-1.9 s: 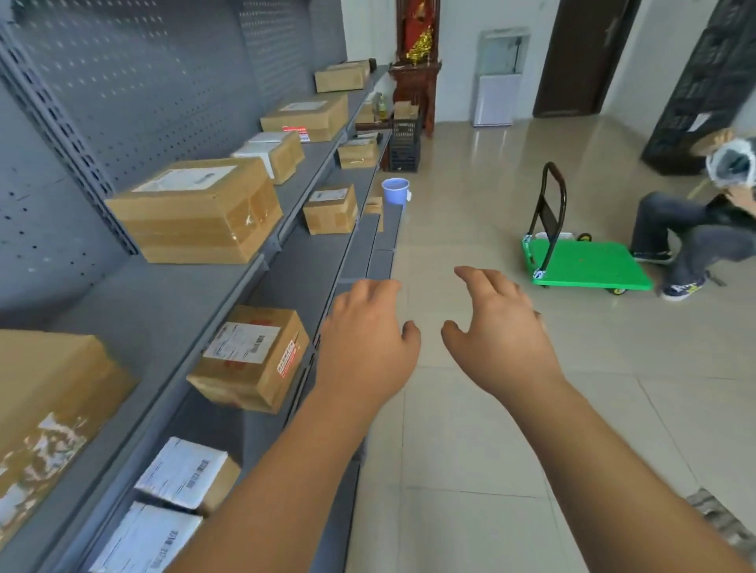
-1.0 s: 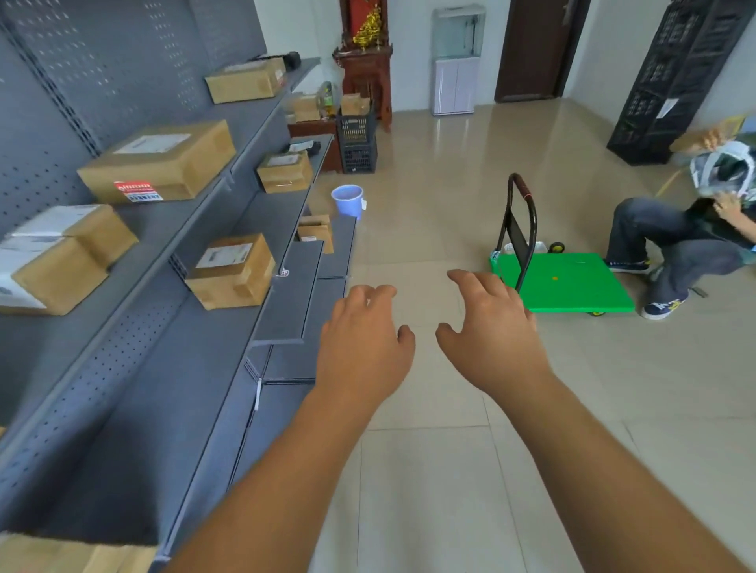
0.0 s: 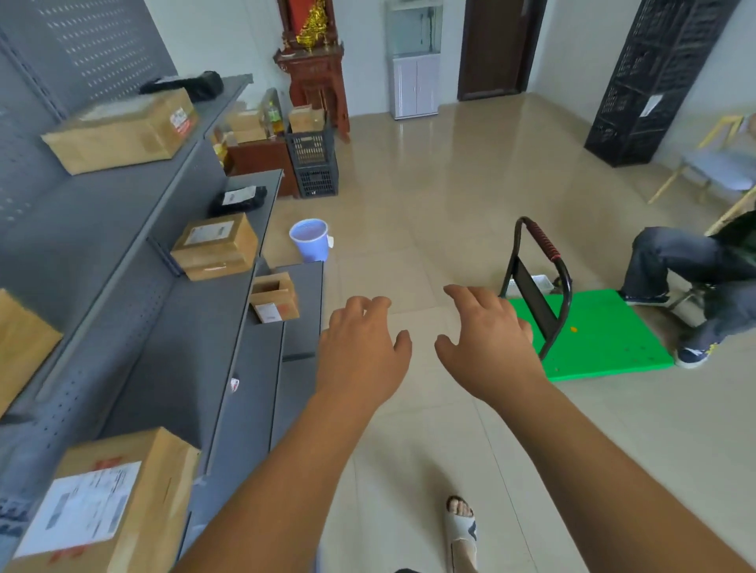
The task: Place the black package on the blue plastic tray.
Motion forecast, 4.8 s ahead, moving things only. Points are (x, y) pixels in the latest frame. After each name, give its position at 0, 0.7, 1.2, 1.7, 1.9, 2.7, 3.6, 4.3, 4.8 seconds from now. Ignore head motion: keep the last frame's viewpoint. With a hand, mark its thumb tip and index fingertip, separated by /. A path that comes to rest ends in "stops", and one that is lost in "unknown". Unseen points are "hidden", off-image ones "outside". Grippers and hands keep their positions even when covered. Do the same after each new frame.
boxy black package with white label: (184, 86) (184, 86) (184, 86) (184, 86) (184, 86) (184, 86) (190, 84) (184, 67) (176, 56)
left hand: (402, 329)/(385, 300) (361, 186)/(351, 180) (336, 143)/(331, 140) (321, 111)/(316, 109) (311, 99)/(306, 96) (216, 56)/(206, 51) (193, 73)/(192, 82) (193, 59)/(188, 57) (195, 45)/(183, 42)
right hand: (442, 336)/(447, 286) (384, 184)/(383, 163) (355, 147)/(357, 132) (338, 111)/(337, 99) (328, 99)/(325, 88) (227, 64)/(220, 56) (200, 73)/(199, 77) (200, 58)/(191, 59) (192, 46)/(183, 43)

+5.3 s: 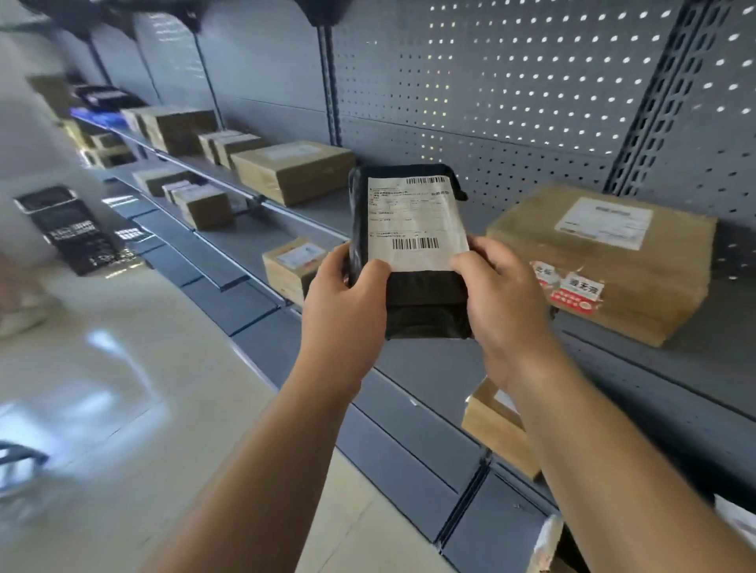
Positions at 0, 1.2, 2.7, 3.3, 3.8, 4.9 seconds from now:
boxy black package with white label: (410, 249) (72, 254) (7, 175) (9, 152) (12, 133) (40, 105)
left hand: (375, 265)/(384, 243) (38, 252)/(43, 246) outside outside outside (11, 94)/(16, 93)
right hand: (458, 257)/(435, 243) (98, 230)/(88, 229) (14, 157)/(9, 158) (9, 136)/(4, 135) (16, 119)/(10, 118) (29, 92)/(27, 92)

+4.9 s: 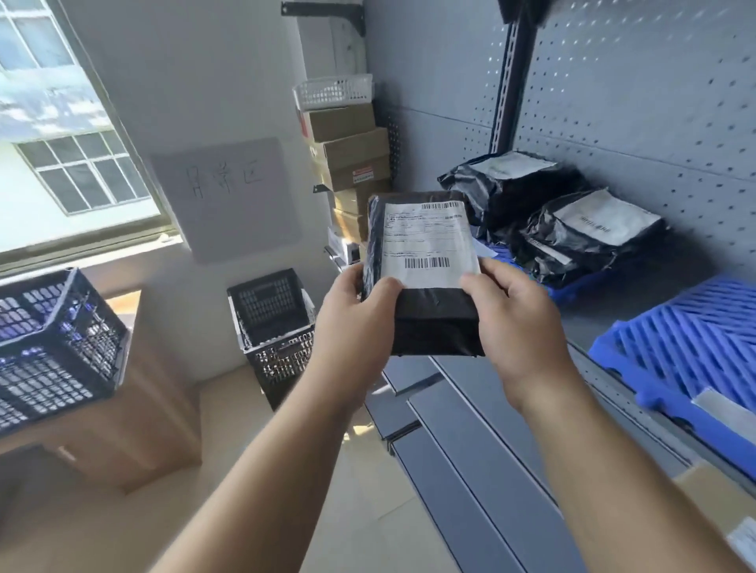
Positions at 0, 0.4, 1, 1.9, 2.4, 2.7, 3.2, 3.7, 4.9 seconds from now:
boxy black package with white label: (425, 272) (527, 209) (629, 196) (605, 211) (581, 193) (581, 193) hidden hidden hidden
left hand: (392, 283)/(400, 266) (498, 194)/(509, 188) (580, 164)/(586, 167) (575, 155)/(584, 125) (626, 171)/(647, 142) (741, 223)/outside unknown
right hand: (469, 276)/(449, 266) (573, 200)/(559, 204) (644, 173)/(638, 180) (609, 169)/(645, 164) (658, 206)/(724, 189) outside unknown

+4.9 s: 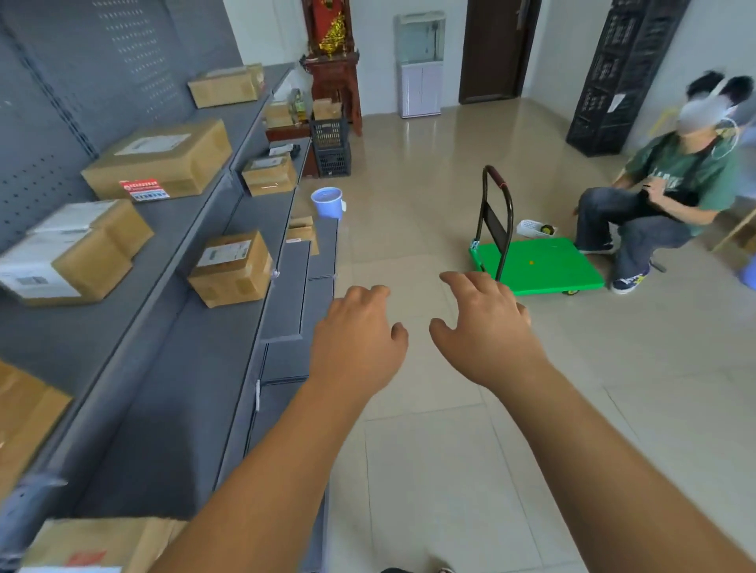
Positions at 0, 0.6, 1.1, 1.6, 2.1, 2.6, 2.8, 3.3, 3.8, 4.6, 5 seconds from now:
left hand: (397, 319)/(384, 285) (368, 217)/(358, 204) (387, 162)/(383, 155) (393, 123)/(384, 121) (369, 106)/(362, 104) (369, 100)/(363, 100) (366, 95)/(360, 94) (335, 101)/(330, 103) (307, 108)/(302, 112) (292, 137)/(286, 143) (286, 149)/(284, 155)
right hand: (436, 319)/(446, 273) (396, 218)/(397, 195) (404, 166)/(410, 152) (408, 121)/(409, 110) (384, 104)/(384, 95) (379, 98)/(380, 92) (376, 92)/(376, 88) (346, 97)/(343, 95) (313, 104)/(312, 106) (291, 128)/(292, 131) (289, 145)/(284, 144)

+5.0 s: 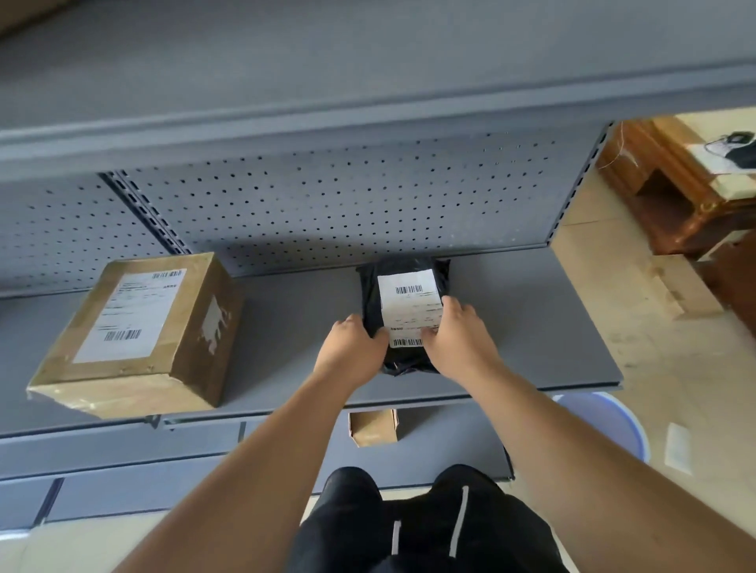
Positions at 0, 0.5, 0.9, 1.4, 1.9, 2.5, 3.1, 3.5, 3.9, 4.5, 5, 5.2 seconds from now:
small crinkled black package with white label: (408, 313) (400, 334) (390, 359) (344, 369) (82, 510) outside hidden hidden hidden hidden hidden hidden
left hand: (383, 327)/(369, 330) (368, 342)/(374, 341) (346, 364)/(344, 360) (289, 398)/(277, 381) outside unknown
right hand: (425, 328)/(442, 309) (416, 338)/(417, 328) (417, 334)/(423, 328) (383, 337)/(378, 319) (15, 514)/(3, 485) unknown

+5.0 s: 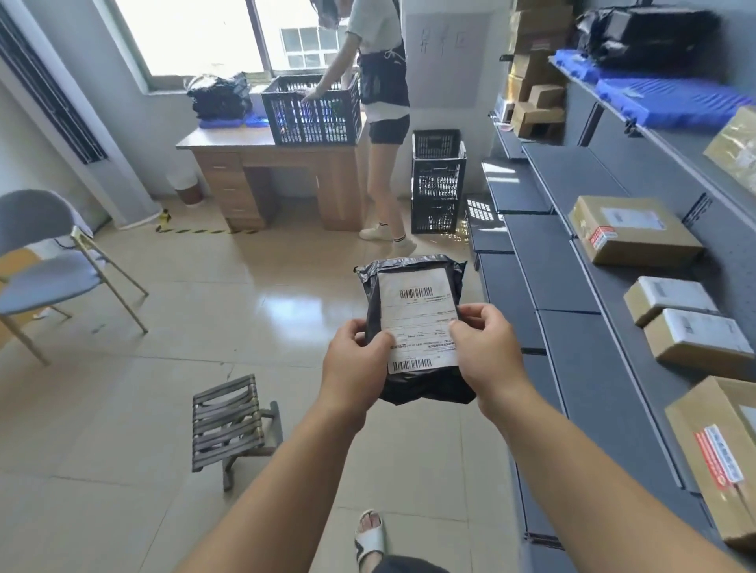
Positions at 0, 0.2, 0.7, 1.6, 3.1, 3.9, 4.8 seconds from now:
small crinkled black package with white label: (417, 328) (413, 261) (445, 182) (456, 87) outside outside outside
left hand: (388, 337)/(386, 329) (385, 264)/(384, 259) (424, 181)/(425, 178) (441, 87)/(440, 86) outside outside outside
right hand: (456, 319)/(454, 310) (446, 255)/(445, 246) (470, 179)/(470, 173) (472, 82)/(471, 77) outside outside outside

